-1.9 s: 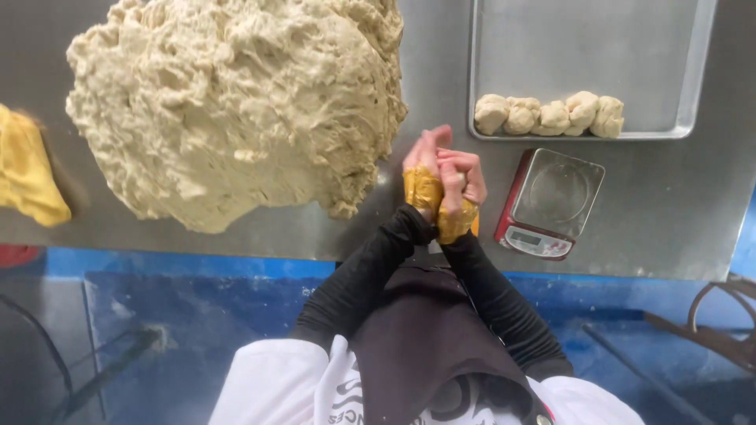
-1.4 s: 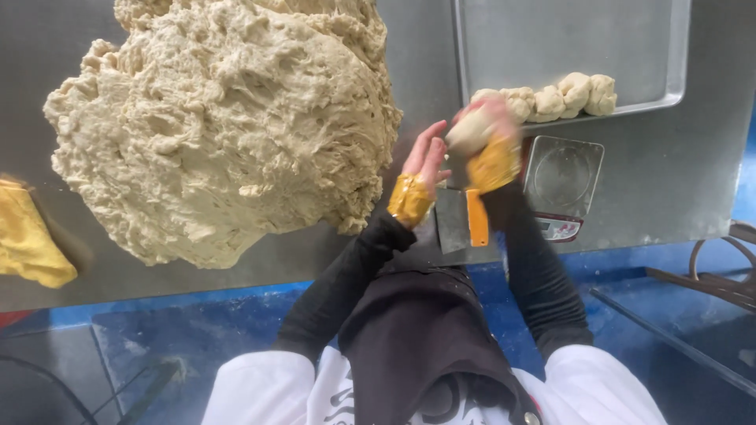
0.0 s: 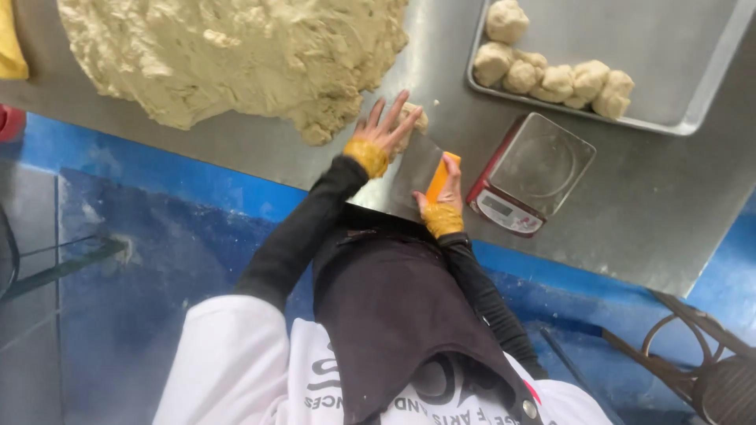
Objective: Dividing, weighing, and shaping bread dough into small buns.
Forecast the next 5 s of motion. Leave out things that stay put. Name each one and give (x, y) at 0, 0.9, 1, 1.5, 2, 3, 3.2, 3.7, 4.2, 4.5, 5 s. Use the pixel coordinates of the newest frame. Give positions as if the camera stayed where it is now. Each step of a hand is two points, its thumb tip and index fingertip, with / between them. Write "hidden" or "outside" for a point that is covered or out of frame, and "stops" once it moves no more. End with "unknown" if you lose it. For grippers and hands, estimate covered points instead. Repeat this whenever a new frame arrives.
orange-handled dough scraper: (428, 172) (516, 183) (492, 156) (476, 144) (651, 261) (560, 203) (581, 220) (588, 228) (599, 278) stops
red digital kitchen scale: (532, 174) (532, 174) (532, 174) (532, 174) (564, 206) (459, 189) stops
bun-sized dough portion: (409, 123) (461, 146) (445, 149) (420, 208) (470, 186) (470, 186) (470, 186) (470, 186) (470, 186) (463, 183) (463, 203)
small dough scrap: hidden hidden hidden hidden (429, 131) (429, 131) (423, 138) (404, 162) (452, 239) (522, 211) (502, 219)
left hand: (386, 149)/(417, 113) (453, 165)/(452, 134) (445, 162)/(444, 138) (424, 206)/(423, 190) (554, 211)/(563, 181) (410, 177)/(420, 156) (424, 144)/(444, 123) (404, 182)/(401, 167) (435, 256)/(435, 232) (475, 199)/(488, 184) (475, 199)/(480, 183)
right hand: (417, 199)/(453, 159) (501, 201)/(535, 169) (491, 179)/(511, 141) (470, 152)/(498, 122) (630, 262)/(662, 268) (550, 205)/(570, 199) (578, 221)/(601, 220) (562, 221)/(601, 214) (456, 247)/(461, 237) (503, 214)/(521, 195) (465, 216)/(459, 195)

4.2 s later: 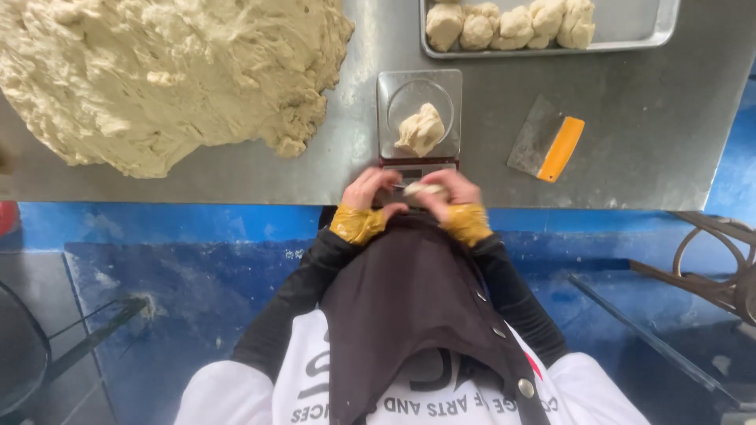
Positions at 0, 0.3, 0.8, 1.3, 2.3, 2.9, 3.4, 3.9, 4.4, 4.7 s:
orange-handled dough scraper: (547, 141) (547, 141) (547, 141) (547, 141) (547, 141) (526, 165) (6, 211) outside outside outside
bun-sized dough portion: (421, 130) (422, 128) (420, 144) (406, 142) outside stops
small dough scrap: (425, 190) (486, 143) (453, 135) stops
long strip of dough: hidden hidden hidden hidden hidden hidden hidden (121, 145) (95, 159) (102, 155)
left hand: (403, 204)/(397, 179) (437, 141)/(446, 123) (436, 140)/(438, 123) (387, 100)/(411, 90) (295, 150)/(288, 136) (216, 209)/(186, 206) (117, 121)/(67, 116) (133, 155)/(117, 147) (123, 188)/(95, 184) (100, 145)/(77, 125)
right hand: (425, 191)/(428, 181) (464, 146)/(478, 122) (410, 143)/(399, 123) (394, 149)/(381, 119) (523, 30)/(540, 13) (569, 142)/(594, 140) (284, 142)/(294, 116) (91, 91)/(60, 70) (33, 72)/outside (77, 111)/(33, 85)

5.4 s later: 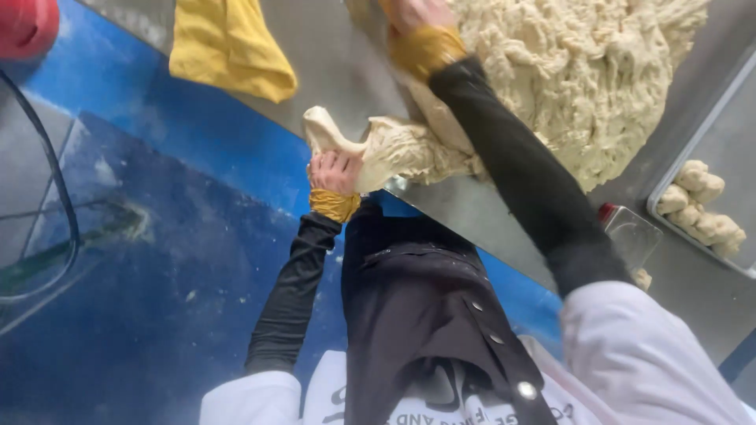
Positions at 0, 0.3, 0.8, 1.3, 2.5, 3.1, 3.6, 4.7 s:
orange-handled dough scraper: (376, 17) (436, 145) (453, 190) (605, 302) (552, 258) (554, 216) (533, 197) (656, 296)
red digital kitchen scale: (624, 242) (624, 242) (624, 242) (624, 242) (624, 242) (624, 242) (624, 242) (580, 207)
long strip of dough: (378, 153) (376, 169) (444, 306) (677, 260) (544, 156) (550, 146) (564, 160) (564, 160)
bun-sized dough portion: hidden hidden hidden hidden hidden (493, 213) (477, 230) (681, 264)
left hand: (357, 171)/(361, 157) (363, 201)/(365, 192) (425, 349)/(419, 307) (748, 300)/outside (500, 222)/(498, 200) (492, 220)/(499, 208) (480, 235)/(474, 223) (560, 226)/(572, 184)
right hand: (406, 52)/(402, 25) (445, 160)/(447, 153) (446, 181)/(459, 162) (594, 291)/(611, 291) (538, 245)/(548, 222) (534, 216)/(543, 201) (513, 193)/(522, 182) (578, 246)/(599, 226)

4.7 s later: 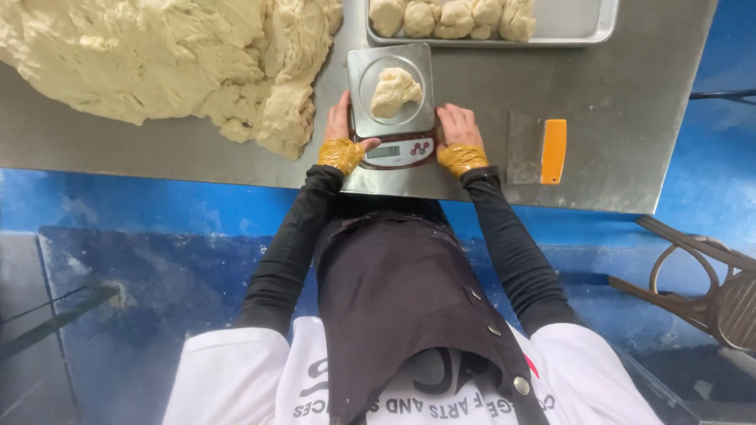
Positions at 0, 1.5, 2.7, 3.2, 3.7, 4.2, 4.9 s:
red digital kitchen scale: (392, 105) (417, 130) stops
bun-sized dough portion: (395, 92) (395, 92) (395, 92) (424, 106) (422, 105) (419, 104) (416, 117)
small dough scrap: hidden (493, 152) (493, 133) stops
tiny dough scrap: hidden hidden hidden hidden (444, 184) (461, 154) (483, 115)
left hand: (378, 141)/(345, 91) (426, 172)/(428, 137) (388, 119)/(376, 72) (423, 127)/(438, 89) (428, 135)/(442, 85) (357, 137)/(343, 102) (390, 172)/(374, 126)
right hand: (444, 145)/(440, 109) (493, 164)/(503, 142) (485, 145)/(494, 122) (424, 113)/(440, 98) (458, 189)/(447, 179) (443, 131)/(450, 99) (425, 135)/(427, 106)

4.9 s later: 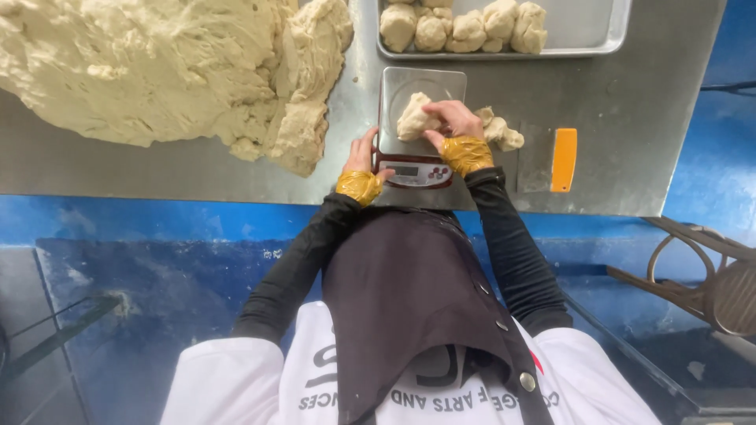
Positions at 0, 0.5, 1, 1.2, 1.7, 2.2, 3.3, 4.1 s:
orange-handled dough scraper: (548, 158) (548, 158) (548, 158) (548, 158) (548, 158) hidden (513, 138) (202, 166)
long strip of dough: (308, 86) (308, 86) (308, 86) (308, 86) (308, 86) (308, 86) (275, 76) (281, 70)
bun-sized dough portion: (417, 117) (413, 115) hidden hidden hidden outside outside outside
left hand: (391, 171)/(374, 126) (357, 105)/(380, 103) (350, 110)/(374, 95) (327, 96)/(358, 83) (354, 110)/(387, 105) (354, 111)/(369, 94) (268, 167)/(241, 153) (260, 202)/(238, 190)
right hand: (425, 135)/(427, 106) (410, 117)/(408, 97) (332, 137)/(314, 106) (320, 145)/(303, 116) (341, 145)/(328, 123) outside (499, 154)/(530, 136) (235, 165)/(217, 148)

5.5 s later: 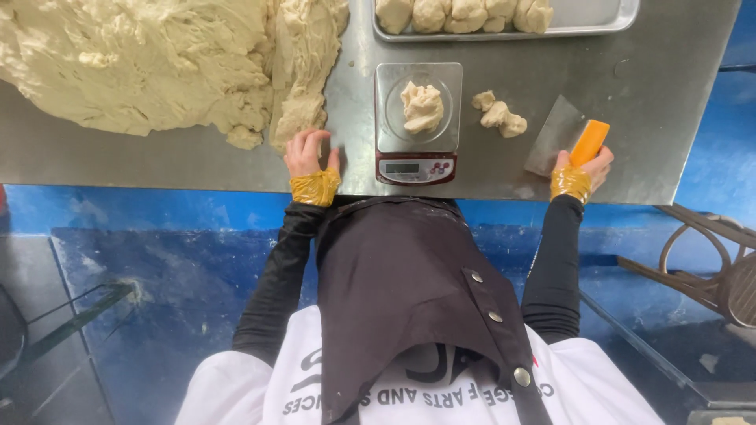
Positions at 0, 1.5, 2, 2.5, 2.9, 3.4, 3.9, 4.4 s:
orange-handled dough scraper: (568, 142) (544, 157) (544, 157) (544, 157) (544, 157) (544, 143) (465, 126) (193, 161)
long strip of dough: (302, 68) (302, 68) (302, 68) (302, 68) (302, 68) (302, 68) (274, 63) (278, 57)
bun-sized dough portion: (421, 107) (340, 115) (424, 71) outside outside outside stops
left hand: (336, 152)/(327, 135) (319, 96)/(362, 90) (387, 68)/(410, 59) (339, 96)/(349, 85) (330, 114)/(334, 101) (280, 143)/(237, 124) (274, 153)/(252, 134) (270, 168)/(253, 160)
right hand: (563, 154)/(594, 149) (339, 137)/(328, 122) (434, 44)/(428, 50) outside outside (523, 131)/(591, 112) (487, 128)/(513, 116) (254, 162)/(239, 148)

